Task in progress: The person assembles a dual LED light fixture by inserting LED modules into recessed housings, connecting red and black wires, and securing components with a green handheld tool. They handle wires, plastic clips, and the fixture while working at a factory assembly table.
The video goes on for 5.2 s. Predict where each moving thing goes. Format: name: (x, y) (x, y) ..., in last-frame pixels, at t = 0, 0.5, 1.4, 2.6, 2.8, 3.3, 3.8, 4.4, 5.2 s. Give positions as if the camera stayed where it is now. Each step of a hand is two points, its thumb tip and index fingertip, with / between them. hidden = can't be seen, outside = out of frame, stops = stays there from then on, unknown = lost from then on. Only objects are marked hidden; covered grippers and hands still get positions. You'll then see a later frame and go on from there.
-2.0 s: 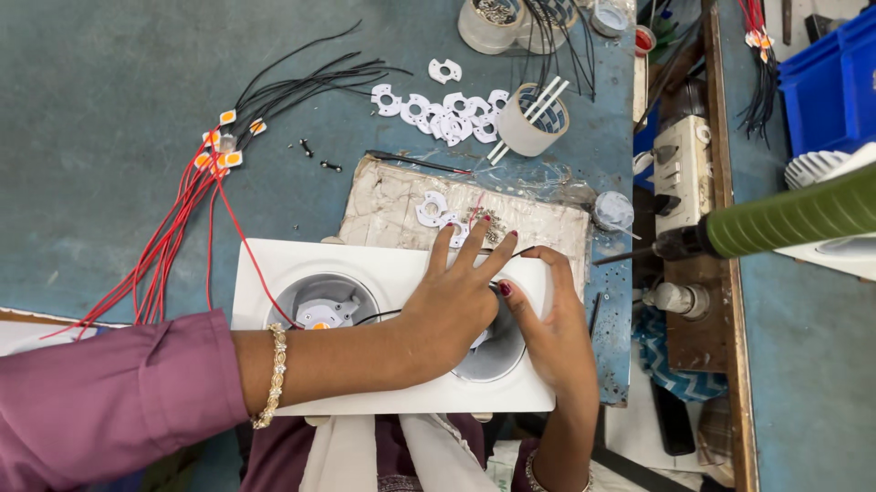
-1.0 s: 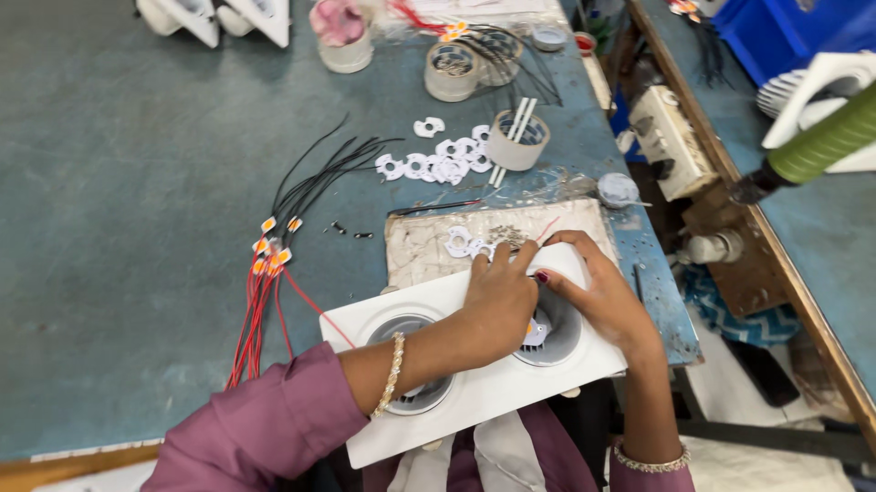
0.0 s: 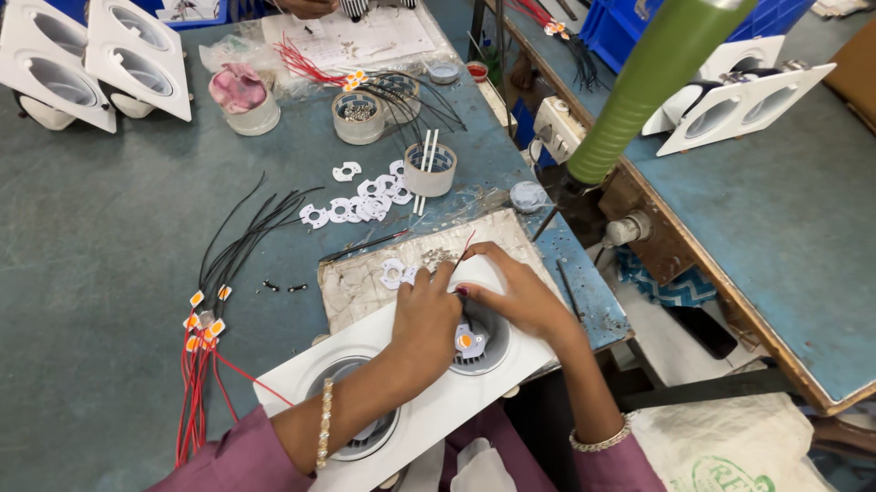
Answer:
white dual LED light fixture: (413, 372) (443, 383) (425, 375) (419, 376) (420, 377) (415, 360) (410, 345) stops
thin white sleeve tube: (428, 168) (428, 168) (428, 168) (428, 168) (428, 168) (428, 168) (424, 167) (437, 135) (458, 94)
red and black wire pair: (463, 254) (461, 257) (446, 247) (447, 243) (444, 258) (452, 234) (428, 223) stops
left hand: (442, 333)/(449, 314) (436, 332)/(440, 317) (437, 325)/(443, 321) (440, 324)/(445, 327) (444, 300)/(448, 300) (449, 242)/(452, 249) (425, 229)/(435, 237) (416, 197)/(428, 196) (419, 188)/(431, 184)
right hand: (464, 292)/(467, 257) (476, 290)/(485, 257) (483, 320)/(456, 314) (485, 326)/(461, 318) (477, 326)/(464, 317) (457, 184)/(449, 194) (422, 158)/(435, 163) (448, 82)/(438, 82) (480, 42)/(467, 49)

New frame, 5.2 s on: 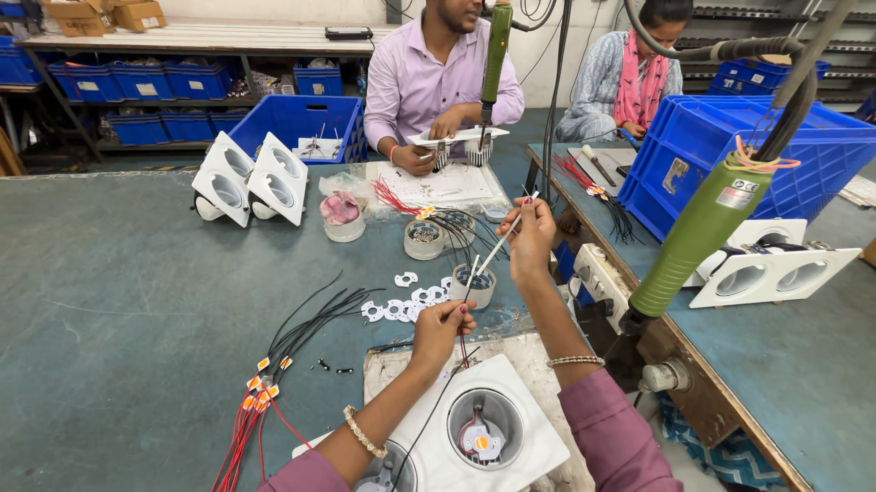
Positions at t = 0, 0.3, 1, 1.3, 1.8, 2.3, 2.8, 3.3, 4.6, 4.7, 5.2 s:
white dual LED light fixture: (433, 448) (433, 448) (433, 448) (433, 448) (433, 448) (433, 448) (433, 448) (433, 448) (424, 457) (425, 458) (416, 458)
thin white sleeve tube: (505, 236) (505, 235) (505, 233) (511, 238) (504, 241) (505, 263) (504, 261) (498, 301) (461, 342) (470, 338) (451, 352)
red and black wire pair: (463, 339) (464, 340) (465, 337) (464, 337) (467, 337) (467, 339) (466, 341) (459, 353) (452, 435) (451, 436) (443, 435)
left hand: (463, 306)/(474, 304) (465, 306)/(475, 306) (467, 305)/(477, 304) (467, 305)/(477, 305) (472, 308)/(479, 306) (476, 311)/(479, 310) (475, 326)/(469, 322) (464, 363)/(458, 382) (447, 427)/(433, 406) (445, 426)/(429, 403) (440, 425)/(429, 405)
right hand: (527, 201)/(517, 205) (525, 200)/(515, 202) (529, 201)/(520, 203) (539, 202)/(530, 208) (508, 228)/(496, 239) (486, 290)/(478, 289) (483, 301)/(479, 300) (472, 343)/(473, 348) (465, 384)/(452, 383) (469, 388)/(454, 385) (455, 393)/(441, 390)

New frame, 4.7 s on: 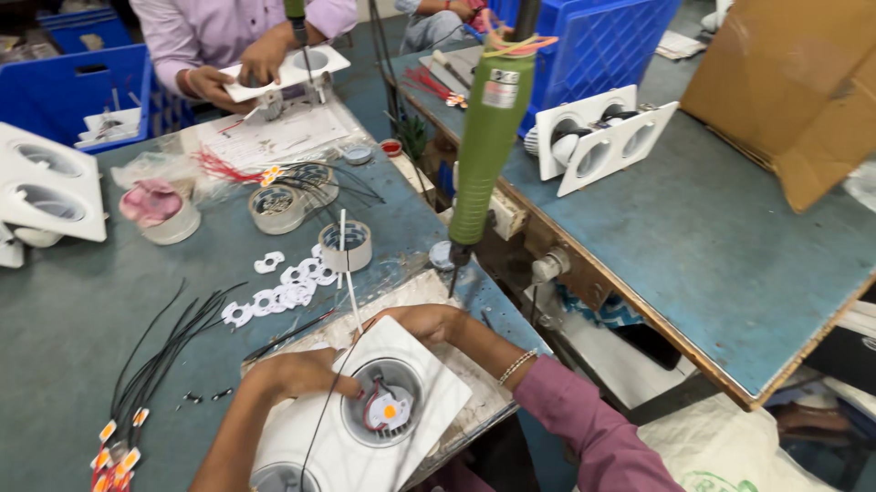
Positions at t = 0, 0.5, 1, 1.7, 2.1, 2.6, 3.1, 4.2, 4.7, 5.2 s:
white dual LED light fixture: (333, 444) (328, 444) (330, 445) (339, 448) (344, 444) (341, 450) (343, 450) stops
thin white sleeve tube: (353, 301) (342, 318) (364, 297) (396, 279) (375, 311) (397, 290) (357, 310) (409, 282) (378, 307) (381, 302)
red and black wire pair: (370, 398) (363, 398) (366, 399) (380, 395) (391, 397) stops
left hand: (356, 394)/(338, 375) (350, 396)/(339, 377) (352, 399)/(336, 375) (363, 398)/(359, 364) (372, 397)/(359, 366) (378, 395)/(359, 375) (379, 394)/(362, 372) (379, 392)/(365, 367) (379, 395)/(367, 370) (379, 395)/(370, 373)
right hand: (374, 345)/(359, 347) (366, 352)/(352, 354) (375, 346)/(364, 350) (394, 341)/(379, 343) (392, 350)/(387, 353) (399, 332)/(390, 336) (388, 348)/(382, 353) (400, 336)/(390, 342) (387, 351)/(377, 358) (397, 344)/(389, 350)

